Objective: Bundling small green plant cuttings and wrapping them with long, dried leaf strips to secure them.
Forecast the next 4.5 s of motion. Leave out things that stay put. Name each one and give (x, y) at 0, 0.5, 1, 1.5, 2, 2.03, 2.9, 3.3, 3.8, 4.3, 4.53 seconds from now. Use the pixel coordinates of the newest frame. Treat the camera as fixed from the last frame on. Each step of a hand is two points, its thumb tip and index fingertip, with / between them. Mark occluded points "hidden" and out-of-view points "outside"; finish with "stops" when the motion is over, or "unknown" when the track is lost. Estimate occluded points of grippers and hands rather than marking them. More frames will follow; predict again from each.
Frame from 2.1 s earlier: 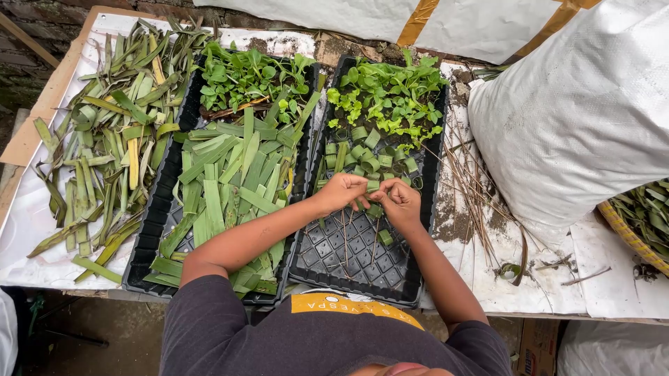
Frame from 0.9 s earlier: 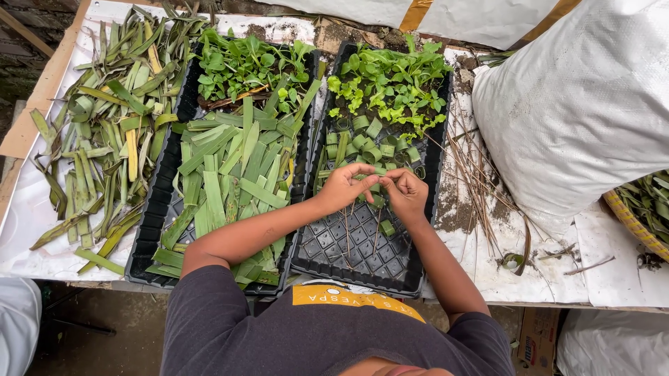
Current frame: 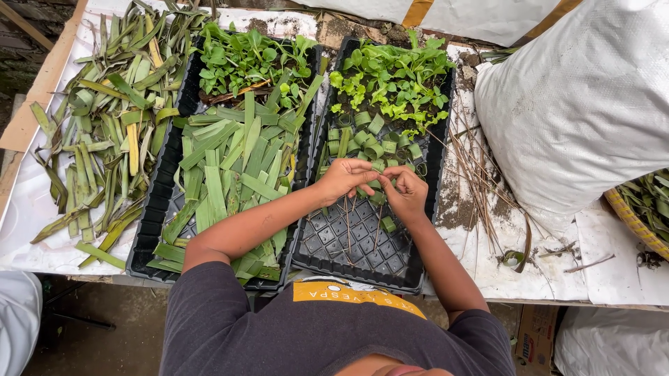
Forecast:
left hand: (376, 175)/(378, 169) (374, 173)/(376, 166) (372, 161)/(378, 161) (369, 157)/(376, 158) (378, 173)/(376, 169) (378, 174)/(377, 170) (383, 179)/(380, 174) (377, 170)/(377, 166) (372, 163)/(372, 164) (375, 166)/(376, 166) (376, 167)/(377, 169)
right hand: (379, 174)/(403, 197) (379, 173)/(402, 195) (377, 173)/(401, 197) (383, 171)/(404, 197) (381, 176)/(408, 187) (381, 176)/(408, 187) (381, 174)/(407, 183) (381, 172)/(402, 184) (392, 174)/(378, 170) (375, 176)/(382, 175) (376, 173)/(381, 172)

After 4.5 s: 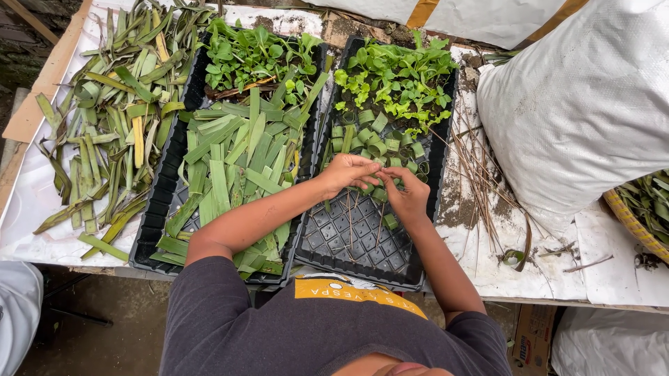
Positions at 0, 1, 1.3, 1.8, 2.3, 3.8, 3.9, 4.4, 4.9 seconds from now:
right hand: (380, 171)/(385, 170) (390, 169)/(387, 169) (387, 170)/(386, 169) (387, 172)/(386, 170) (387, 173)/(386, 171) (388, 171)/(395, 165) (388, 172)/(397, 166) (391, 170)/(402, 164) (392, 168)/(406, 164)

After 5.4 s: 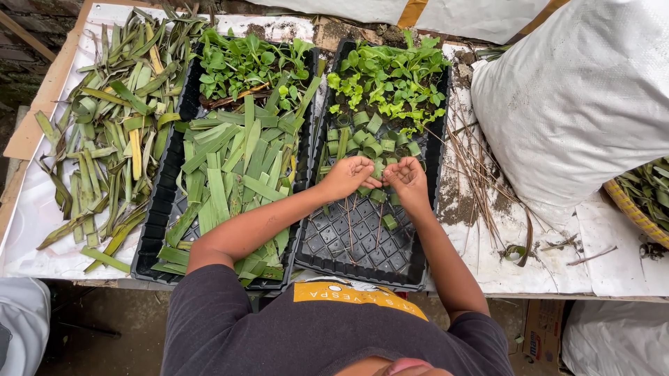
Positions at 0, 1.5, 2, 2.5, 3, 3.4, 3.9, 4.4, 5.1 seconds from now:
right hand: (387, 170)/(399, 166) (385, 170)/(398, 165) (386, 173)/(404, 163) (388, 169)/(408, 162) (388, 171)/(408, 161) (388, 169)/(413, 160) (387, 169)/(406, 161) stops

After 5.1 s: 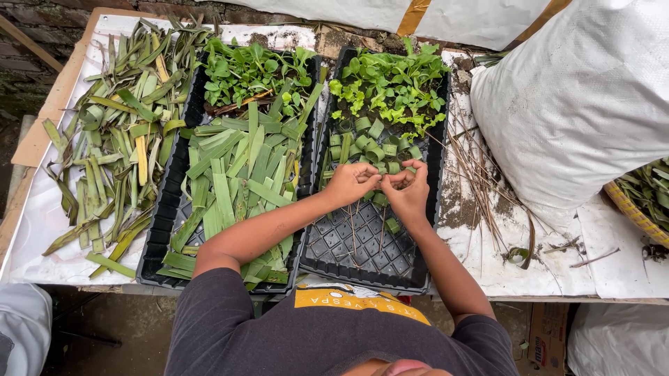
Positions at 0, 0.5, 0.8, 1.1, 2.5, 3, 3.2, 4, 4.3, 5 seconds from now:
right hand: (387, 178)/(404, 165) (387, 176)/(400, 163) (384, 179)/(402, 165) (378, 185)/(393, 173) (384, 181)/(382, 184) (383, 183)/(379, 181) (382, 182)/(385, 178) (397, 168)/(388, 167) (387, 178)/(382, 176) (383, 184)/(387, 187)

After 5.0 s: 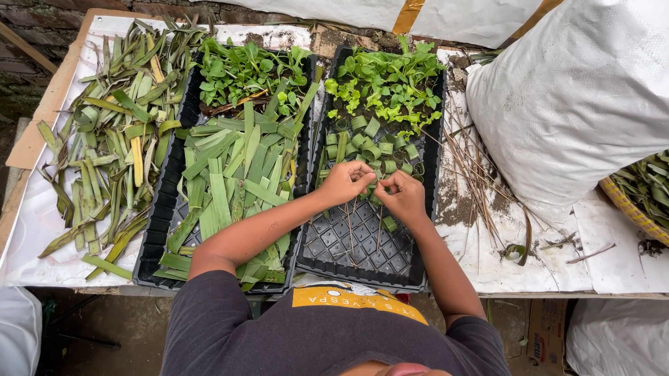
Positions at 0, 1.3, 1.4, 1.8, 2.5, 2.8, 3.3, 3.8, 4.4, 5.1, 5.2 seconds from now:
thin brown twig: (379, 228) (379, 228) (379, 228) (379, 228) (379, 228) (379, 228) (379, 228) (390, 213) (404, 192) hidden hidden
flat green leaf strip: hidden hidden hidden hidden hidden hidden hidden hidden (255, 147) (256, 161) (258, 163)
left hand: (370, 176)/(375, 174) (373, 173)/(378, 172) (373, 173)/(378, 173) (373, 174)/(377, 173) (373, 177)/(378, 172) (340, 161)/(343, 159) (283, 179)/(272, 163) (284, 173)/(276, 149) (252, 168)/(260, 141) (274, 166)/(275, 168) (276, 165)/(277, 171)
right hand: (380, 183)/(383, 186) (381, 181)/(377, 180) (380, 181)/(377, 180) (380, 181)/(390, 186) (376, 180)/(377, 167) (392, 173)/(393, 165) (376, 199)/(371, 195) (385, 223)/(378, 205) (406, 191)/(416, 162) (368, 233)/(362, 222) (354, 233)/(343, 231)

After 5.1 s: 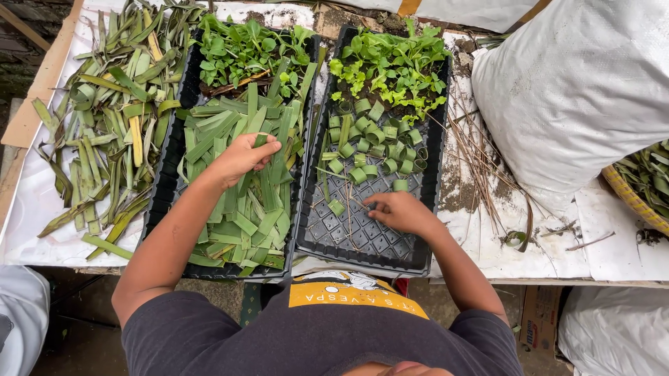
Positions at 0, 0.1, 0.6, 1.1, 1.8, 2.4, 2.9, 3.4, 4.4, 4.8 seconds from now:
long thin dried stalk: hidden hidden hidden hidden hidden (473, 167) (493, 194) (526, 220) (522, 207) (522, 210)
left hand: (277, 147)/(278, 148) (279, 145)/(280, 151) (250, 152)/(255, 134) (243, 158)/(241, 128) (251, 152)/(250, 141) (259, 152)/(251, 145) (249, 136)/(244, 131) (248, 125)/(249, 132) (253, 158)/(236, 137) (228, 126)/(234, 126)
right hand: (371, 217)/(364, 206) (357, 215)/(346, 214) (355, 215)/(355, 220) (360, 206)/(354, 204) (458, 175)/(459, 171) (474, 186)/(472, 174) (519, 223)/(504, 212) (564, 251)/(544, 241) (538, 231)/(522, 220) (526, 235)/(512, 221)

